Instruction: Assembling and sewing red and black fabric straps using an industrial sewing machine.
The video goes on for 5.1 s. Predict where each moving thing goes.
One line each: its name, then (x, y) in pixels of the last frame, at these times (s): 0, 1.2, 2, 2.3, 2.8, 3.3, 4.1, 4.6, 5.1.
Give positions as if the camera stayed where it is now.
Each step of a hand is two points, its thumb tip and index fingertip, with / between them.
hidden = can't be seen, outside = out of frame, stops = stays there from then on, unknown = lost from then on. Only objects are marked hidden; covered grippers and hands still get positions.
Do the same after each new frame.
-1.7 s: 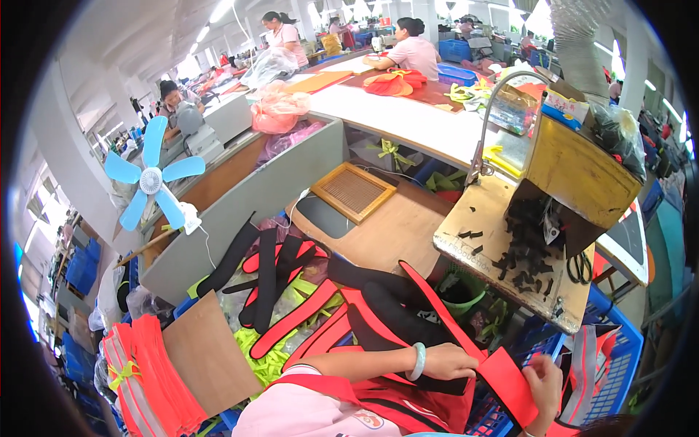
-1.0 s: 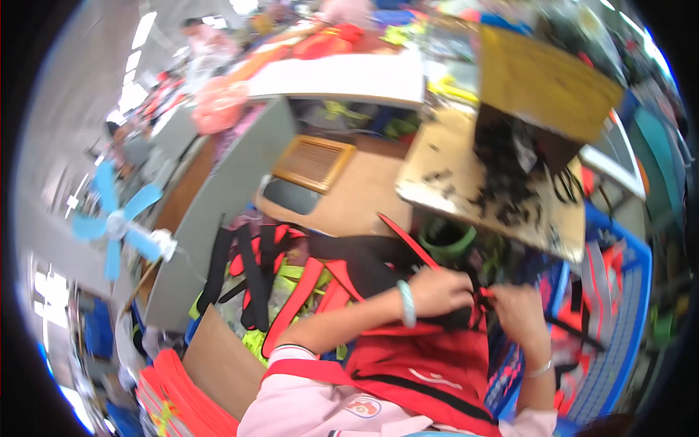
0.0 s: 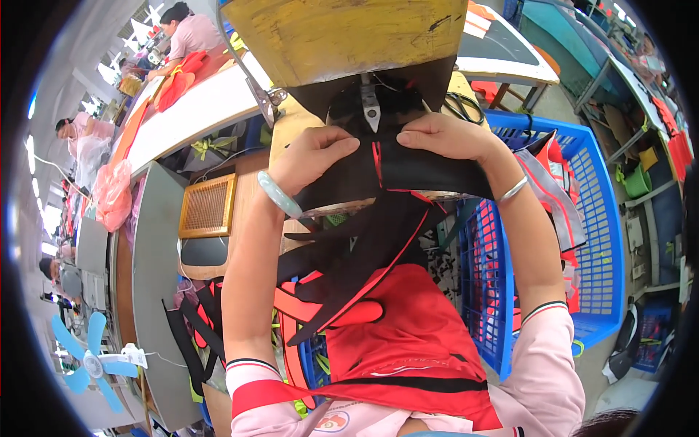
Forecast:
red and black fabric strap: (333, 184) (264, 233) (556, 226) (466, 290) (501, 305) (534, 318) hidden hidden hidden
red and black fabric strap: hidden hidden (327, 277) (327, 287) (482, 276) (442, 338) (456, 195) (448, 168) (504, 213)
red and black fabric strap: hidden hidden hidden hidden (318, 296) (319, 302) (321, 217) (324, 184) (315, 209)
left hand: (356, 145)/(354, 151) (432, 310)/(435, 302) (428, 298)/(420, 292) (434, 304)/(425, 298) (406, 302)/(402, 289) (401, 305)/(413, 295) (358, 171)/(348, 165) (350, 147)/(347, 147) (338, 179)/(336, 171)
right hand: (398, 139)/(410, 150) (447, 280)/(437, 260) (527, 255)/(519, 250) (451, 315)/(448, 273) (466, 302)/(462, 276) (419, 293)/(411, 283) (427, 158)/(432, 161) (412, 132)/(422, 133) (486, 191)/(490, 190)

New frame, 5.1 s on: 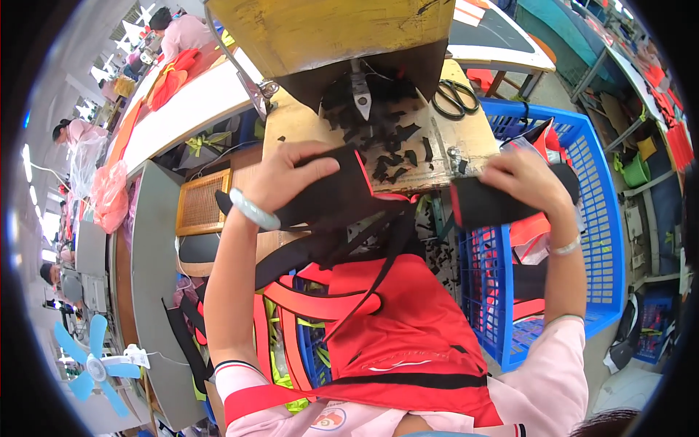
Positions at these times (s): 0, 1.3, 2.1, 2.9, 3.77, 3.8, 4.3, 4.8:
red and black fabric strap: (311, 199) (498, 276) hidden hidden hidden hidden hidden hidden
red and black fabric strap: hidden hidden (458, 188) (468, 162) (551, 303) stops
red and black fabric strap: hidden hidden (315, 211) (318, 176) (269, 276) (268, 280) (359, 286) (363, 284)
left hand: (334, 168)/(331, 159) (415, 313)/(404, 308) (365, 177)/(358, 170) (340, 140)/(339, 142) (428, 361)/(433, 357) (430, 366)/(435, 362) (405, 352)/(410, 343) (340, 383)/(347, 383)
right hand: (487, 179)/(490, 178) (502, 302)/(502, 300) (410, 155)/(418, 150) (434, 120)/(445, 123) (375, 327)/(371, 318) (384, 318)/(378, 318) (373, 343)/(375, 338) (371, 335)/(368, 328)

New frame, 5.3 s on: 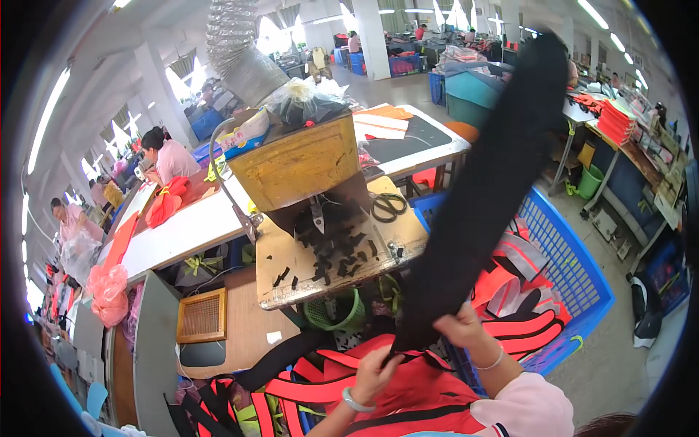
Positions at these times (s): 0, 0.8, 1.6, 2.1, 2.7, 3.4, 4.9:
red and black fabric strap: (486, 191) (423, 316) (381, 249) (378, 239) (388, 314) (413, 308) (399, 244)
red and black fabric strap: hidden (313, 343) (305, 274) (301, 267) (295, 316) (330, 344) (282, 313)
red and black fabric strap: hidden (342, 282) (342, 282) (342, 282) (357, 304) (379, 334) (367, 252)
left hand: (401, 357)/(401, 348) (355, 333)/(349, 323) (316, 251)/(313, 251) (308, 240)/(306, 243) (296, 295)/(299, 295) (352, 322)/(343, 324) (301, 272)/(320, 280)
right hand: (431, 320)/(423, 308) (381, 314)/(389, 309) (344, 235)/(355, 234) (343, 220)/(356, 221) (356, 291)/(342, 297) (387, 290)/(393, 289) (389, 219)/(396, 221)

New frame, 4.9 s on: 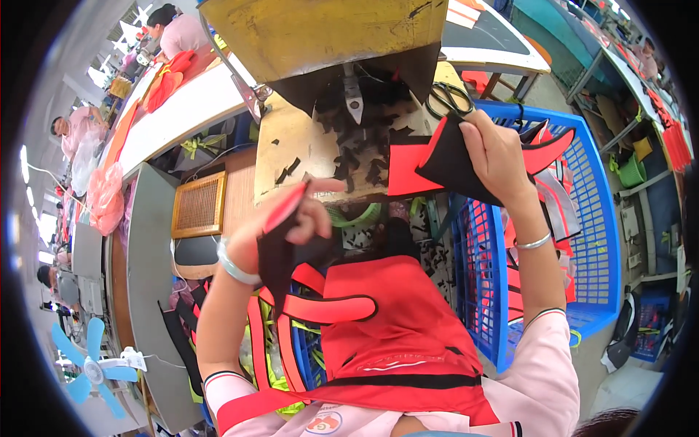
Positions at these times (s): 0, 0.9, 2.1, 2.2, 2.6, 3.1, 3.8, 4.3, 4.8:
red and black fabric strap: (464, 166) (456, 273) (448, 171) (447, 165) (448, 150) (433, 238) (504, 259) (559, 270) (543, 300)
red and black fabric strap: (278, 240) (342, 340) (334, 208) (332, 202) (323, 194) (340, 272) (529, 297) (561, 273) (545, 307)
red and black fabric strap: (421, 169) hidden (378, 162) (375, 156) (386, 141) (388, 254) (540, 294) (558, 265) (548, 306)
red and black fabric strap: hidden hidden (259, 275) (259, 275) (256, 278) (281, 261) stops
left hand: (312, 182)/(339, 191) (386, 280)/(396, 285) (348, 135)/(347, 147) (346, 132)/(346, 142) (319, 116)/(322, 127) (363, 195)/(372, 196) (356, 321)/(364, 312) (315, 425)/(328, 411) (374, 430)/(395, 415)
right hand: (459, 127)/(468, 133) (443, 253)/(433, 245) (407, 128)/(420, 127) (407, 121)/(418, 122) (417, 107)/(429, 108) (427, 216)/(422, 208) (574, 227)/(555, 223) (578, 249)/(576, 257) (496, 309)/(499, 314)

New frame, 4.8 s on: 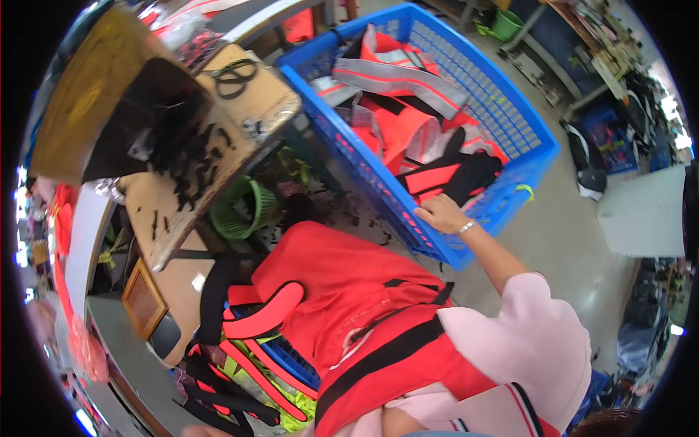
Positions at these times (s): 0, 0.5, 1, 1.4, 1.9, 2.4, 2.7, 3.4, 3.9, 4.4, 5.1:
red and black fabric strap: (265, 315) (265, 315) (265, 315) (265, 315) (265, 315) (273, 331) (201, 352) (241, 185) (223, 146) (215, 132) (251, 187)
red and black fabric strap: hidden hidden hidden hidden hidden hidden hidden (255, 312) (240, 281) (239, 278) (250, 307)
left hand: (336, 399)/(343, 375) (242, 388)/(236, 363) (220, 318)/(203, 324) (221, 291)/(223, 296) (249, 290)/(248, 291) (241, 323)/(235, 322) (195, 378)/(184, 377) (218, 241)/(225, 241) (156, 172)/(167, 173) (151, 159)/(157, 165) (243, 256)/(223, 228)
right hand: (416, 212)/(427, 215) (345, 198)/(338, 186) (319, 248)/(312, 247) (318, 246)/(313, 246) (315, 247)/(311, 247) (320, 239)/(317, 239) (259, 283)/(242, 269) (184, 184)/(193, 172) (182, 151)/(189, 142) (175, 139)/(182, 132) (215, 195)/(214, 186)

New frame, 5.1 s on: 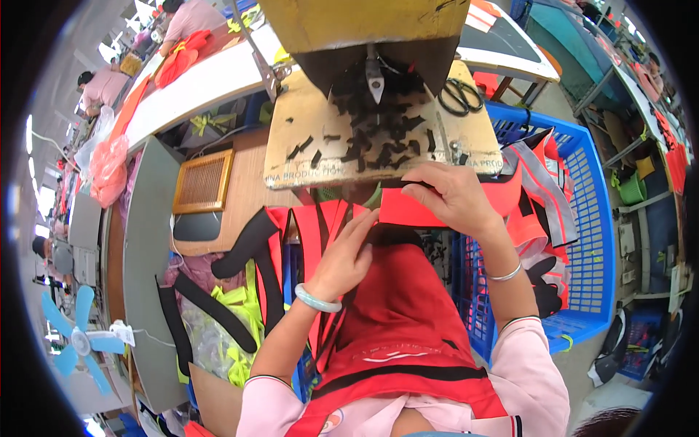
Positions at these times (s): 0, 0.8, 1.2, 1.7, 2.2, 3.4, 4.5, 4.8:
red and black fabric strap: (442, 208) (509, 225) (483, 159) (477, 137) (562, 247) hidden hidden hidden
red and black fabric strap: (344, 290) (227, 234) (307, 162) (308, 143) (217, 170) (467, 257) hidden hidden
red and black fabric strap: hidden hidden hidden hidden hidden (339, 311) (452, 209) (453, 183)
left hand: (372, 246)/(376, 210) (352, 212)/(352, 196) (355, 137)/(350, 134) (346, 118)/(344, 114) (346, 215)/(352, 209) (354, 270)/(369, 251) (373, 190)/(365, 165) (368, 182)/(361, 169)
right hand: (410, 188)/(412, 178) (437, 212)/(436, 195) (411, 143)/(407, 129) (402, 119)/(407, 117) (521, 255)/(527, 246) (463, 286)/(466, 293) (426, 167)/(430, 169) (415, 150)/(428, 150)

